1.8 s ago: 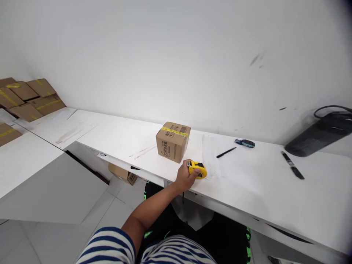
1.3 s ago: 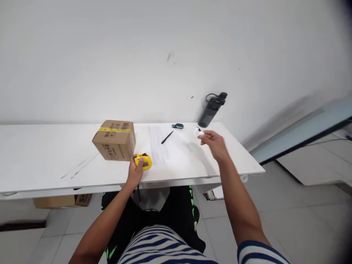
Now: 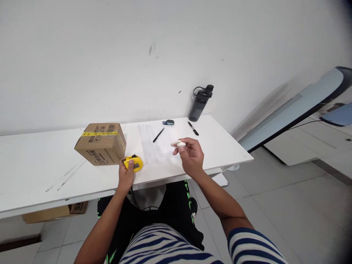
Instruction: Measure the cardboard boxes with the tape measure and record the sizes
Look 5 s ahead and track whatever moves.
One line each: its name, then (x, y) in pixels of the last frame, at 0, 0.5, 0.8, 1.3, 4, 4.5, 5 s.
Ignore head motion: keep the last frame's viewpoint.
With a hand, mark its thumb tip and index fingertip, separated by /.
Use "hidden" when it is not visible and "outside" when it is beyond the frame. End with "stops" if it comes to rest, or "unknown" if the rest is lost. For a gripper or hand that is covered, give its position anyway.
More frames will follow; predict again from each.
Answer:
small white earpiece: (179, 144) (174, 145) (173, 145) (172, 148) hidden hidden (180, 140)
right hand: (180, 148)/(179, 143) (175, 145)/(175, 143) (174, 144)/(175, 144) (171, 149)/(173, 147) unknown

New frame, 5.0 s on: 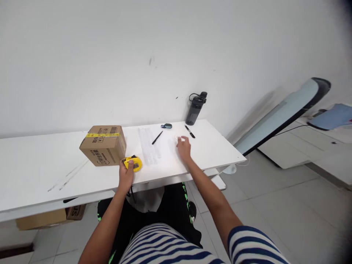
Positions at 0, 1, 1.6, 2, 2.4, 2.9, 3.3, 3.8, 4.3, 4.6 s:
small cardboard box with yellow tape: (104, 145) (104, 145) (106, 147) (107, 148) (108, 150) (108, 151) stops
yellow tape measure: (134, 164) (126, 134) (127, 136) (125, 137) (125, 137) (124, 138) (124, 139) (124, 143) (123, 127) (111, 123)
right hand: (177, 139)/(178, 140) (127, 139)/(121, 127) (129, 140)/(123, 130) (127, 141)/(122, 129) (128, 142)/(122, 130) (128, 144)/(120, 132) (127, 145)/(120, 131) (125, 148)/(116, 137) (130, 130)/(123, 120) (116, 122)/(111, 119)

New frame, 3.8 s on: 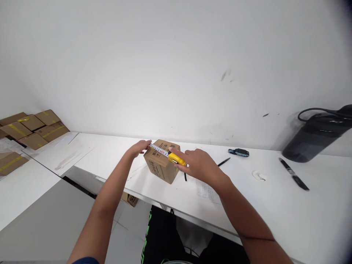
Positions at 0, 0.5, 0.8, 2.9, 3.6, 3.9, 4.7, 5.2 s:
yellow tape measure: (177, 158) (179, 143) (169, 136) (168, 137) (168, 137) (169, 139) (155, 155) (165, 138)
left hand: (154, 140)/(150, 146) (144, 148)/(139, 154) (157, 165)/(152, 173) (157, 159)/(151, 153) (157, 160)/(158, 156) (157, 159)/(157, 156) (157, 160)/(151, 154) (161, 164)/(155, 153)
right hand: (177, 164)/(171, 151) (185, 147)/(180, 137) (174, 135)/(171, 131) (174, 141)/(167, 132) (174, 139)/(168, 132) (175, 140)/(170, 132) (158, 152)/(154, 152) (169, 141)/(170, 135)

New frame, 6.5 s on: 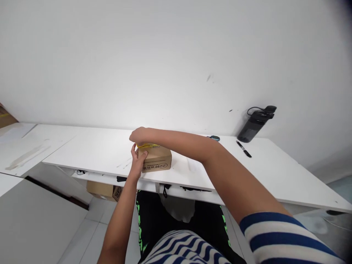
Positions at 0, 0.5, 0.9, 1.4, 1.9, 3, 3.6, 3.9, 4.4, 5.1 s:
small cardboard box with yellow tape: (155, 158) (156, 158) (156, 157) (157, 154) (160, 153) (169, 147) (168, 146) (168, 147) (171, 149) (171, 151)
yellow tape measure: (139, 144) (142, 145) (151, 144) (173, 141) (173, 138) (163, 131) (163, 131) (163, 131) (165, 133) (165, 134)
left hand: (147, 151)/(136, 144) (144, 152)/(139, 144) (144, 152)/(139, 145) (149, 153)/(145, 150) (150, 151)/(144, 144) (162, 144)/(154, 136) (162, 144)/(154, 136) (161, 144)/(155, 136) (161, 144)/(155, 137) (161, 146)/(156, 139)
right hand: (144, 150)/(142, 147) (148, 148)/(144, 146) (156, 147)/(151, 147) (179, 144)/(173, 145) (176, 139)/(167, 131) (160, 136)/(161, 126) (160, 136)/(162, 128) (160, 137)/(163, 131) (163, 137)/(164, 131) (164, 139)/(164, 133)

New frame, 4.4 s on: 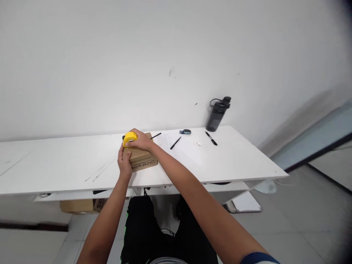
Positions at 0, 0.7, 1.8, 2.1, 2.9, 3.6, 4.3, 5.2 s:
yellow tape measure: (130, 139) (131, 140) (131, 139) (137, 133) (133, 136) (132, 135) (133, 135) (150, 147)
left hand: (129, 151)/(123, 143) (129, 153)/(124, 145) (130, 153)/(121, 145) (129, 153)/(126, 146) (128, 140)/(130, 139) (130, 138)/(133, 137) stops
right hand: (128, 144)/(129, 136) (130, 145)/(130, 138) (127, 144)/(131, 137) (133, 136)/(138, 129) (131, 137)/(133, 131) (130, 137)/(132, 130) (130, 138)/(132, 131) (146, 152)/(147, 142)

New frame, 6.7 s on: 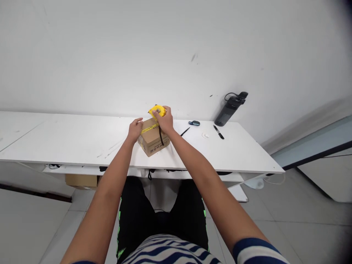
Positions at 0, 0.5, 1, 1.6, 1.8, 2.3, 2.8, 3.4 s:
small cardboard box with yellow tape: (153, 137) (139, 142) (137, 149) (139, 147) (139, 147) (138, 146) (140, 147) (145, 125)
yellow tape measure: (157, 111) (145, 118) (123, 130) (148, 130) (161, 131) (157, 128) (120, 134) (172, 136)
left hand: (143, 122)/(143, 120) (121, 139)/(125, 140) (129, 140)/(111, 136) (128, 142)/(122, 133) (127, 142)/(122, 134) (125, 142)/(120, 134) (123, 142)/(114, 134) (153, 133)/(151, 126)
right hand: (154, 111)/(162, 107) (145, 110)/(145, 112) (120, 137)/(121, 123) (147, 137)/(141, 125) (161, 136)/(156, 126) (156, 134)/(153, 119) (118, 138)/(114, 124) (171, 136)/(174, 129)

